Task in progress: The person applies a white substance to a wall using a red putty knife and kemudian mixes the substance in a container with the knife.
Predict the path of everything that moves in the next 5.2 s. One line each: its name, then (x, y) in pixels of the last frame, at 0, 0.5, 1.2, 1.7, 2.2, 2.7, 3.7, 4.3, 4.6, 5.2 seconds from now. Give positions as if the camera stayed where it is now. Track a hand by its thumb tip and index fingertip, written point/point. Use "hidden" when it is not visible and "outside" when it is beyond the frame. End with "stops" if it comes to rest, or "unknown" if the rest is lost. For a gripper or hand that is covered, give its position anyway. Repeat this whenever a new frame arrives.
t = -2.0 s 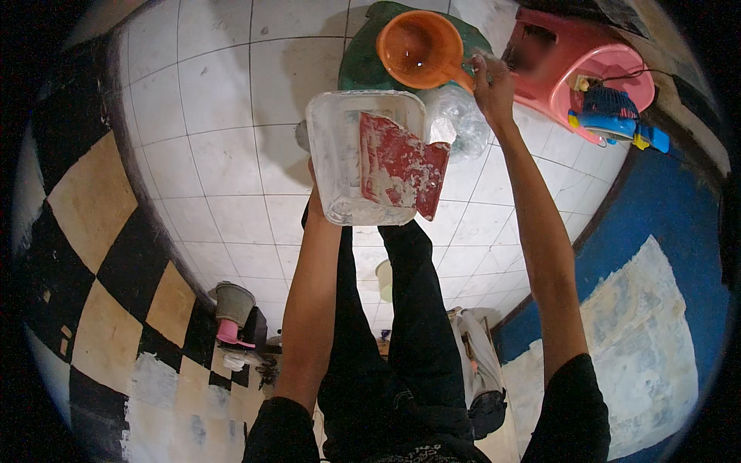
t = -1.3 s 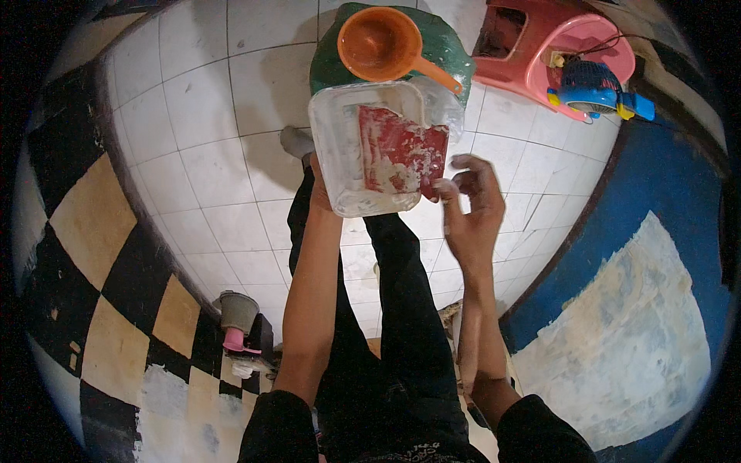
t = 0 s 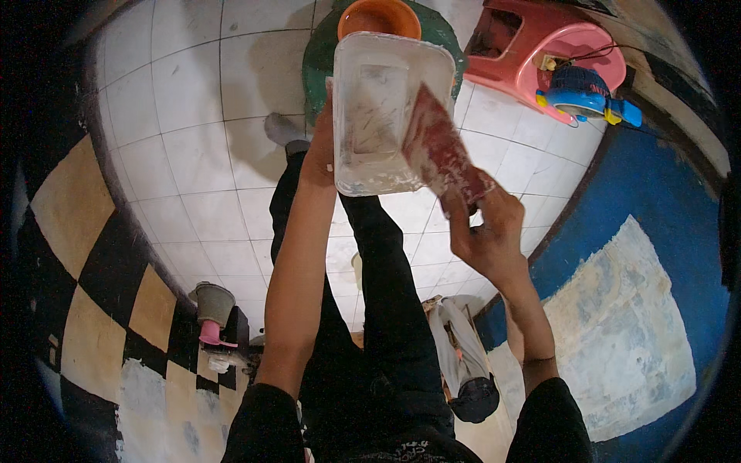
clear rectangular plastic container: (388, 113) (391, 120) (402, 140) (410, 140) (350, 166) (359, 169) (335, 94) stops
red putty knife: (442, 150) (443, 172) (453, 148) (424, 161) (391, 164) (395, 179) (381, 122) (409, 133) (432, 142) (447, 122)
clear plastic bag of white powder: (425, 101) (425, 101) (425, 101) (425, 101) (425, 101) (425, 101) (425, 101) (425, 101) (425, 101) (436, 117)
left hand: (318, 92)/(370, 85) (331, 93)/(369, 88) (349, 113)/(389, 114) (354, 117)/(383, 117) (295, 137)/(325, 124) (304, 155)/(331, 145) (309, 88)/(313, 89) (310, 130)/(305, 130) (379, 138)/(364, 140) (394, 139)/(381, 125)
right hand: (455, 193)/(456, 177) (446, 206)/(442, 204) (453, 187)/(456, 173) (439, 179)/(434, 178) (416, 198)/(430, 177) (413, 215)/(421, 205) (395, 140)/(395, 133) (422, 150)/(417, 149) (449, 158)/(444, 153) (462, 135)/(462, 124)

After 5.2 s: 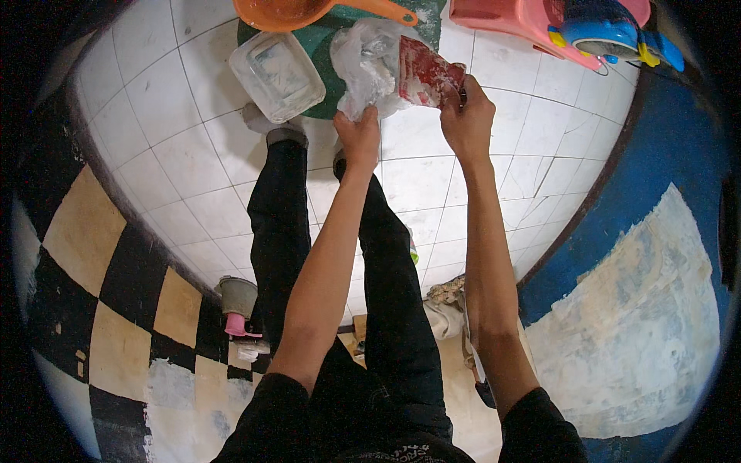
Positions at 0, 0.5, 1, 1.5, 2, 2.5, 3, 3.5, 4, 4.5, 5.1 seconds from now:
red putty knife: (428, 75) (403, 66) (397, 56) (405, 53) (416, 65) (430, 82) (320, 73) (306, 66) (317, 75) (405, 70) (401, 59)
clear plastic bag of white powder: (370, 66) (374, 64) (367, 57) (382, 55) (379, 61) (363, 56) (363, 56) (363, 56) (363, 56) (359, 63) (368, 60)
left hand: (371, 106)/(355, 93) (353, 96)/(354, 91) (361, 77)/(365, 66) (378, 77)/(388, 67) (363, 86)/(359, 80) (351, 144)/(343, 136) (287, 173)/(287, 161) (286, 174)/(287, 164) (308, 164)/(314, 158) (365, 95)/(357, 95) (371, 78)/(378, 66)
right hand: (452, 89)/(451, 75) (425, 75)/(424, 63) (414, 60)/(416, 46) (423, 56)/(422, 41) (442, 61)/(431, 48) (457, 80)/(449, 72) (344, 78)/(345, 70) (317, 73)/(324, 73) (335, 75)/(337, 68) (426, 71)/(431, 60) (418, 58)/(414, 45)

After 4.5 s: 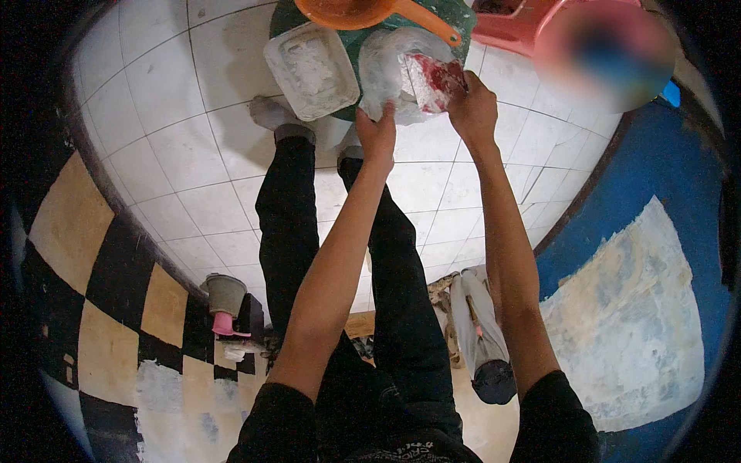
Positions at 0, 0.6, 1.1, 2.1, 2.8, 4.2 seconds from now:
clear rectangular plastic container: (311, 71) (311, 71) (311, 71) (313, 71) (307, 87) hidden
red putty knife: (432, 82) (427, 71) (440, 77) (347, 66) (353, 83) hidden
clear plastic bag of white powder: (399, 73) (407, 72) (405, 78) (423, 68) stops
left hand: (388, 101)/(378, 100) (400, 86)/(404, 75) (370, 106)/(368, 102) (293, 79)/(283, 63) (289, 97)/(291, 80) unknown
right hand: (453, 86)/(457, 76) (443, 72)/(440, 59) (463, 71)/(456, 69) (359, 67)/(365, 70) (351, 86)/(360, 83) unknown

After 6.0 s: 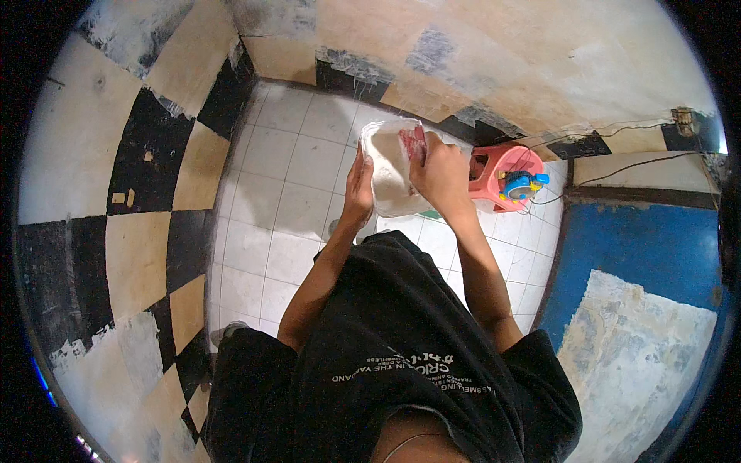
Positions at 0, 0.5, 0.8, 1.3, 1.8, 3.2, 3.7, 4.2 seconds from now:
clear rectangular plastic container: (394, 168) (381, 158) (371, 144) (355, 86) (358, 69) (311, 41) (299, 29) (300, 25)
red putty knife: (413, 146) (400, 135) (371, 123) (374, 58) (376, 41) (330, 23) (324, 31) (327, 10)
left hand: (368, 159)/(374, 142) (351, 152)/(353, 135) (343, 141)/(344, 127) (330, 79)/(330, 74) (332, 62)/(335, 58) (291, 33)/(302, 27) (277, 22)/(304, 27) (276, 18)/(302, 16)
right hand: (417, 153)/(427, 147) (404, 135)/(413, 130) (381, 127)/(388, 121) (383, 65)/(389, 60) (379, 37)/(386, 41) (338, 20)/(346, 19) (339, 27)/(343, 29) (340, 5)/(348, 7)

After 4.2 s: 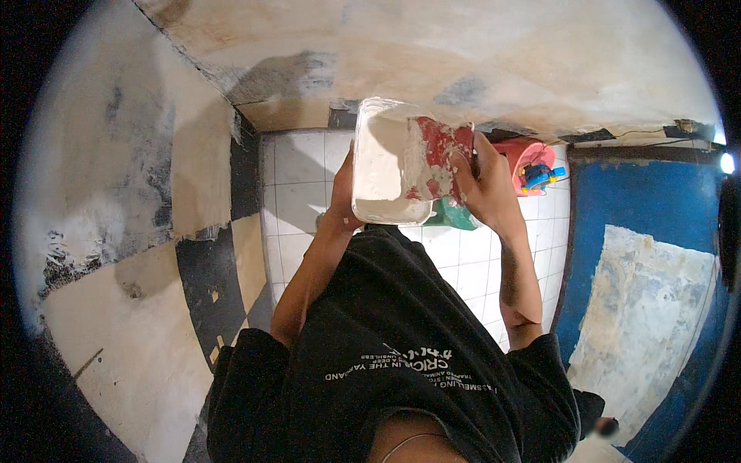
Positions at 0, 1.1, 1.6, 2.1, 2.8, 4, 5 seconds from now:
clear rectangular plastic container: (394, 161) (379, 153) (370, 149) (363, 152) (366, 155) (352, 144) (346, 135)
red putty knife: (438, 155) (414, 155) (404, 140) (398, 124) (428, 178) (411, 129) (390, 144)
left hand: (357, 153)/(382, 137) (343, 146)/(372, 130) (341, 150)/(361, 126) (322, 135)/(358, 122) (321, 155)/(350, 128) (319, 146)/(349, 130) (297, 151)/(331, 132)
right hand: (458, 155)/(462, 152) (432, 150)/(427, 149) (433, 139)/(425, 140) (426, 152)/(430, 134) (465, 189)/(450, 166) (450, 134)/(439, 147) (428, 166)/(426, 138)

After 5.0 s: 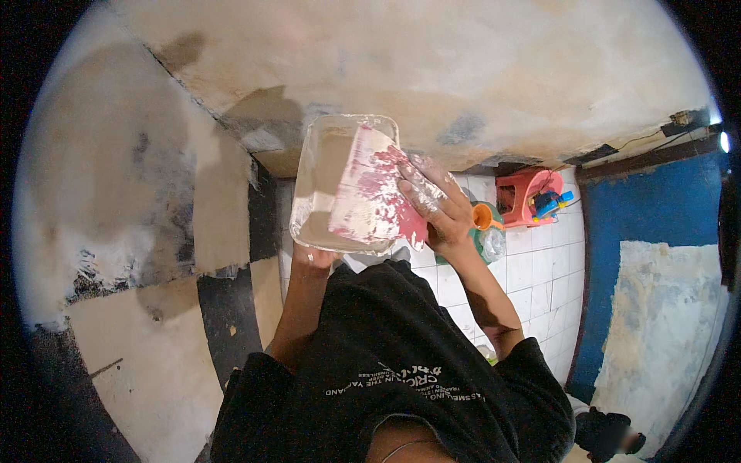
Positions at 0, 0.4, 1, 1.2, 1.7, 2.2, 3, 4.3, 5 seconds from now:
clear rectangular plastic container: (344, 184) (343, 184) (326, 172) (324, 182) (329, 185) (328, 185) (326, 186) (344, 198) (338, 197)
red putty knife: (376, 191) (404, 198) (448, 171) (446, 178) (368, 188) (413, 175) (459, 175) (406, 215) (413, 210)
left hand: (302, 200)/(331, 182) (299, 205)/(330, 187) (278, 195)/(307, 170) (275, 203)/(306, 177) (287, 208)/(320, 185) unknown
right hand: (413, 207)/(406, 183) (421, 215)/(421, 194) (448, 208)/(449, 195) (451, 206)/(450, 196) (404, 225)/(390, 179) (433, 220)/(418, 172) (460, 204)/(458, 186) (421, 198)/(415, 200) (431, 193)/(428, 192)

